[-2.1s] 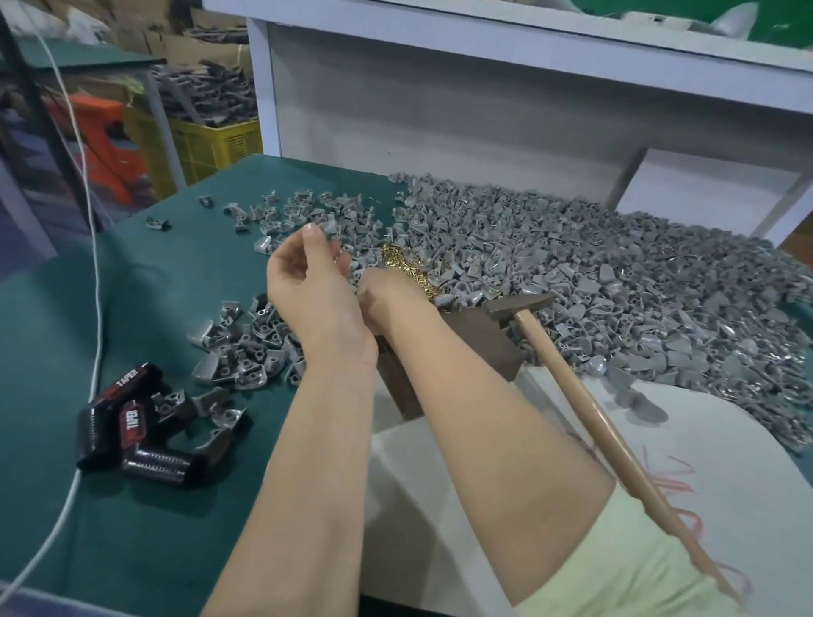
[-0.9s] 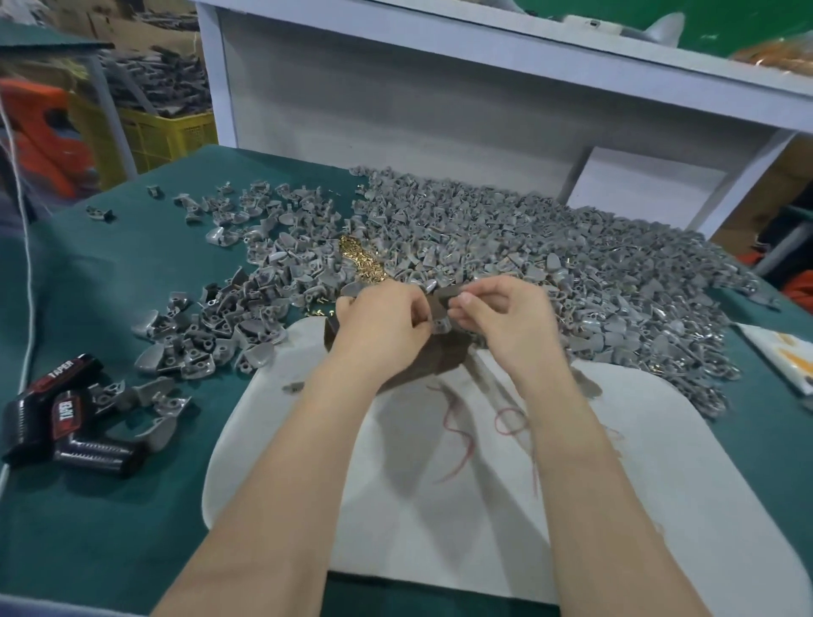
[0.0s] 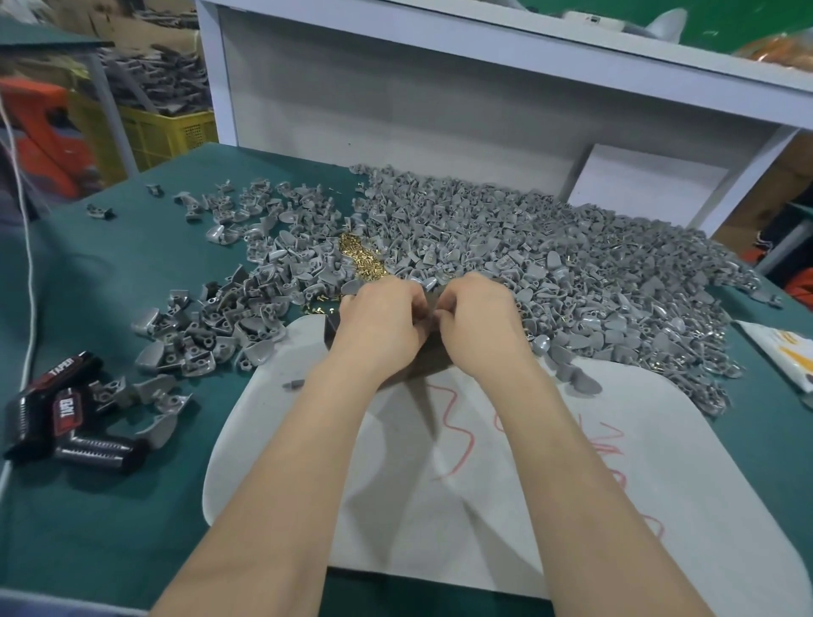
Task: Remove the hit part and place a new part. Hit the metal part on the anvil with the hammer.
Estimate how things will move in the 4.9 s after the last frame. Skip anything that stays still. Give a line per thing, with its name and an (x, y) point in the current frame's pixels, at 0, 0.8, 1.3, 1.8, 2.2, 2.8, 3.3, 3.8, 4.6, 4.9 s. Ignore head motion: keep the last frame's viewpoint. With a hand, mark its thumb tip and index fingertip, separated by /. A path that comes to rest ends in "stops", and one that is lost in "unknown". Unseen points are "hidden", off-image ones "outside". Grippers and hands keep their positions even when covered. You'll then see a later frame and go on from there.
wooden-handled hammer: (470, 284) (470, 284) (470, 284) (470, 284) (470, 284) (508, 323) (524, 290) (515, 309) (513, 306) (490, 305)
small grey metal part: (429, 318) (431, 319) (432, 319) (430, 318) (430, 318) (429, 316) (429, 315) (424, 313) (423, 311) (434, 302)
left hand: (433, 315)/(430, 316) (429, 314)/(428, 318) (426, 316)/(427, 319) (430, 318)/(428, 319) (428, 317)/(428, 320) (418, 312)/(416, 319) (413, 312)/(412, 321) (411, 312)/(412, 323) (410, 307)/(413, 314) (423, 297)/(428, 305)
right hand: (442, 305)/(440, 307) (438, 306)/(436, 307) (438, 312)/(436, 316) (437, 308)/(437, 316) (438, 309)/(437, 316) (492, 326)/(502, 342) (507, 308)/(498, 242) (514, 318)/(499, 257) (503, 306)/(502, 274) (479, 296)/(493, 272)

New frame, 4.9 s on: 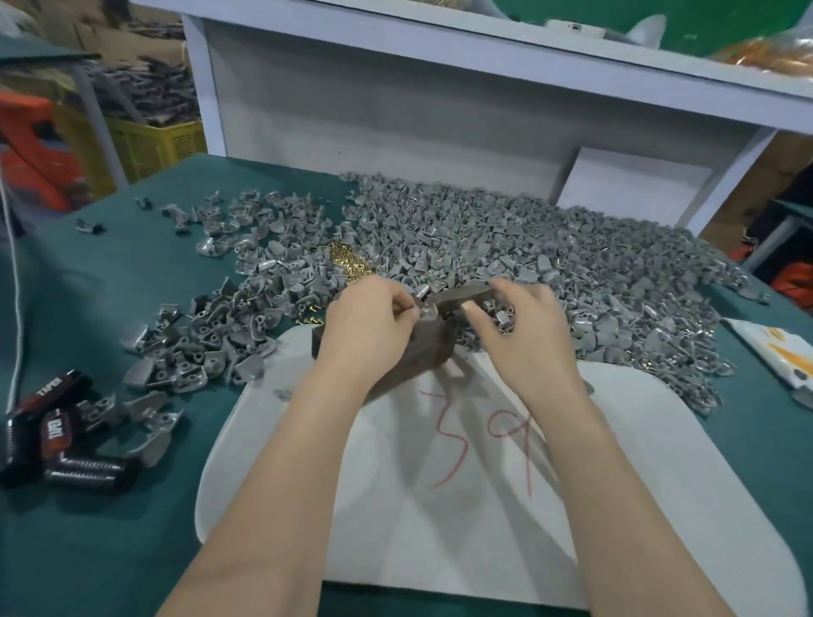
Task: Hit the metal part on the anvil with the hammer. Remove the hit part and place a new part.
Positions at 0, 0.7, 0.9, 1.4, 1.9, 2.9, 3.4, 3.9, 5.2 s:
wooden-handled hammer: (480, 312) (504, 365) stops
small grey metal part: (426, 309) (281, 228) hidden hidden hidden hidden hidden hidden hidden
left hand: (414, 305)/(420, 312) (294, 188)/(302, 167) (286, 193)/(294, 173) (270, 220)/(266, 194) (275, 236)/(273, 216) (400, 255)/(397, 256) (415, 299)/(418, 294) (292, 233)/(287, 215) (376, 260)/(381, 249)
right hand: (470, 302)/(483, 277) (293, 374)/(295, 371) (307, 362)/(303, 375) (354, 294)/(344, 287) (405, 262)/(395, 263) (406, 268)/(393, 260) (426, 300)/(422, 283) (446, 262)/(468, 221) (386, 270)/(386, 265)

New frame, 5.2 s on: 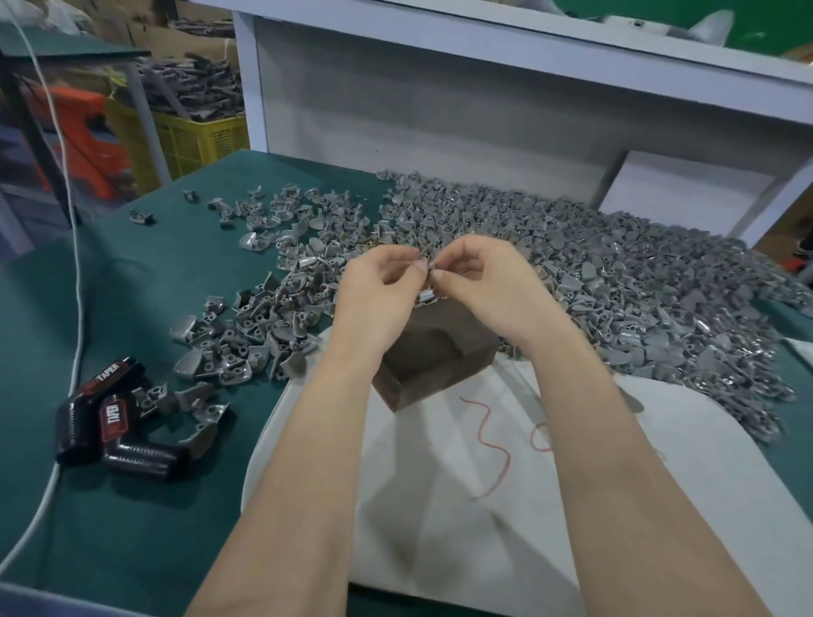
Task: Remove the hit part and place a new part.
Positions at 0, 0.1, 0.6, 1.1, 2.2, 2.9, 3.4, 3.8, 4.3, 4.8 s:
small grey metal part: hidden hidden hidden (385, 257) (376, 231) (441, 309) (464, 331) (452, 323) (461, 334) (455, 332)
dark steel anvil block: (432, 352) (432, 352) (432, 352) (432, 352) (432, 352) (432, 352) (470, 379) (467, 372) stops
left hand: (422, 261)/(428, 251) (388, 241)/(390, 228) (275, 246)/(269, 231) (369, 244)/(364, 229) (383, 230)/(385, 211) (436, 306)/(430, 308) (459, 325)/(456, 325) (441, 319)/(437, 324) (454, 324)/(452, 324) (451, 324)/(450, 332)
right hand: (431, 273)/(432, 268) (483, 245)/(483, 238) (353, 297)/(341, 292) (389, 260)/(385, 265) (405, 272)/(402, 277) (481, 307)/(472, 308) (481, 310)/(477, 310) (497, 317)/(501, 328) (475, 314)/(469, 315) (460, 320)/(458, 322)

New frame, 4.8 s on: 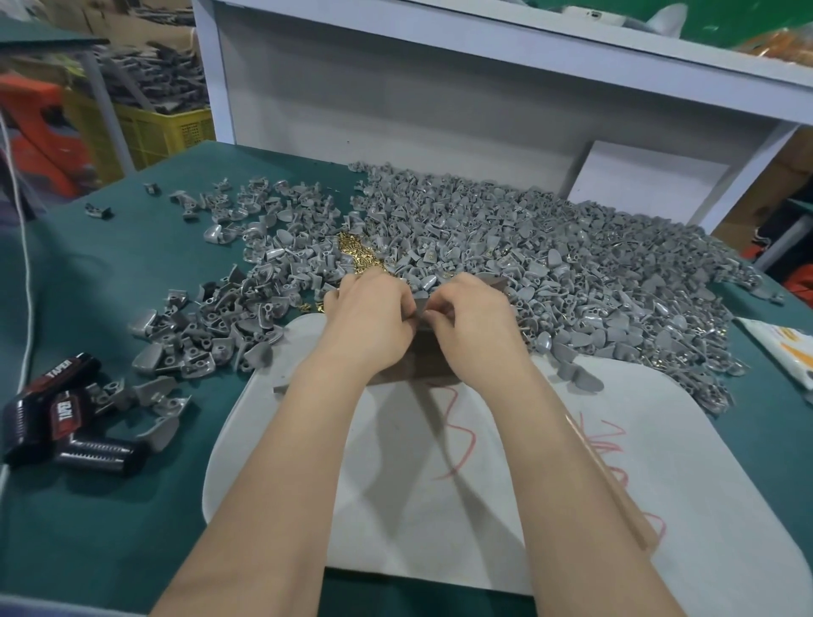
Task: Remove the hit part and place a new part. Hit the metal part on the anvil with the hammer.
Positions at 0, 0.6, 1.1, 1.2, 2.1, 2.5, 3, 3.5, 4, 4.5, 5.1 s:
wooden-handled hammer: (574, 430) (574, 430) (574, 430) (574, 430) (574, 430) (574, 430) (574, 430) (574, 430) (525, 308) (501, 304) (499, 316)
left hand: (418, 310)/(415, 318) (418, 311)/(415, 320) (415, 311)/(420, 319) (416, 310)/(420, 318) (416, 310)/(420, 315) (416, 312)/(420, 317) (421, 313)/(417, 317) (422, 314)/(417, 321) (406, 301)/(403, 311) (394, 301)/(393, 307) (393, 302)/(393, 308)
right hand: (427, 307)/(425, 309) (437, 306)/(425, 306) (426, 312)/(423, 311) (427, 312)/(424, 312) (440, 305)/(428, 296) (428, 311)/(425, 309) (430, 308)/(431, 310) (500, 299)/(502, 293) (512, 312)/(510, 285) (491, 305)/(480, 253) (479, 320)/(462, 273)

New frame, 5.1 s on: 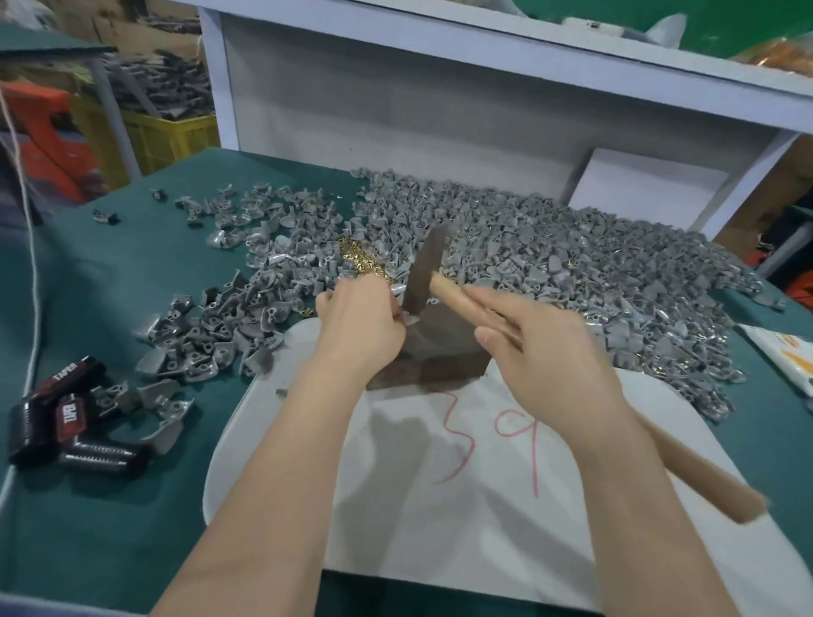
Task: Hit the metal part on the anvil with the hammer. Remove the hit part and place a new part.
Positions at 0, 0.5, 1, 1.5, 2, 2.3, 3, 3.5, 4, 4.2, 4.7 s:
wooden-handled hammer: (495, 323) (487, 316) (483, 303) (478, 290) stops
small grey metal part: (408, 317) (424, 307) hidden hidden hidden hidden hidden hidden hidden hidden hidden
small grey metal part: hidden hidden hidden (272, 244) (348, 235) (321, 230) (307, 224) (437, 286) (441, 324) stops
left hand: (392, 308)/(393, 314) (411, 294)/(410, 303) (310, 214)/(308, 196) (285, 236)/(280, 207) (346, 246)/(337, 230) (325, 245)/(311, 226) (304, 231)/(296, 227) (426, 281)/(430, 280) (437, 315)/(440, 319) stops
right hand: (477, 327)/(461, 280) (482, 298)/(491, 278) (394, 252)/(405, 206) (338, 262)/(333, 267) (369, 235)/(366, 241) (329, 295)/(328, 295) (323, 302)/(323, 300) (452, 264)/(447, 256) (447, 317)/(443, 316) (448, 316)/(444, 317) (446, 308)/(443, 314)

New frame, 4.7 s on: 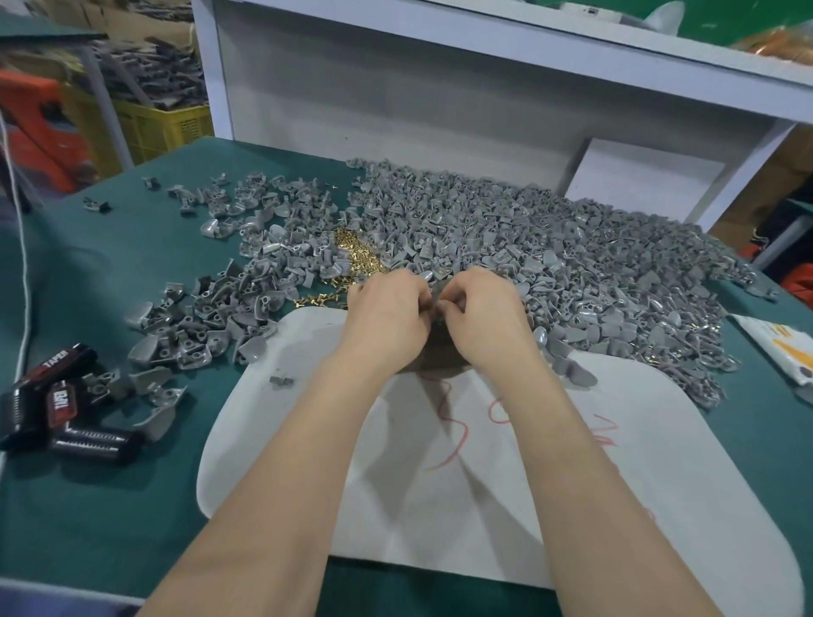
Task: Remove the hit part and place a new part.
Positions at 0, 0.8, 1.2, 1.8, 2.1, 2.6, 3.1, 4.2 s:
wooden-handled hammer: (473, 275) (473, 275) (473, 275) (473, 275) (473, 275) hidden hidden (522, 286)
left hand: (430, 300)/(431, 305) (427, 300)/(428, 312) (428, 299)/(430, 311) (427, 299)/(428, 310) (430, 301)/(430, 309) (428, 299)/(429, 308) (428, 302)/(424, 309) (415, 301)/(413, 308)
right hand: (441, 295)/(439, 301) (445, 301)/(437, 294) (440, 304)/(436, 298) (442, 305)/(436, 306) (441, 308)/(439, 307) (442, 303)/(438, 304) (444, 299)/(438, 301) (514, 299)/(506, 240)

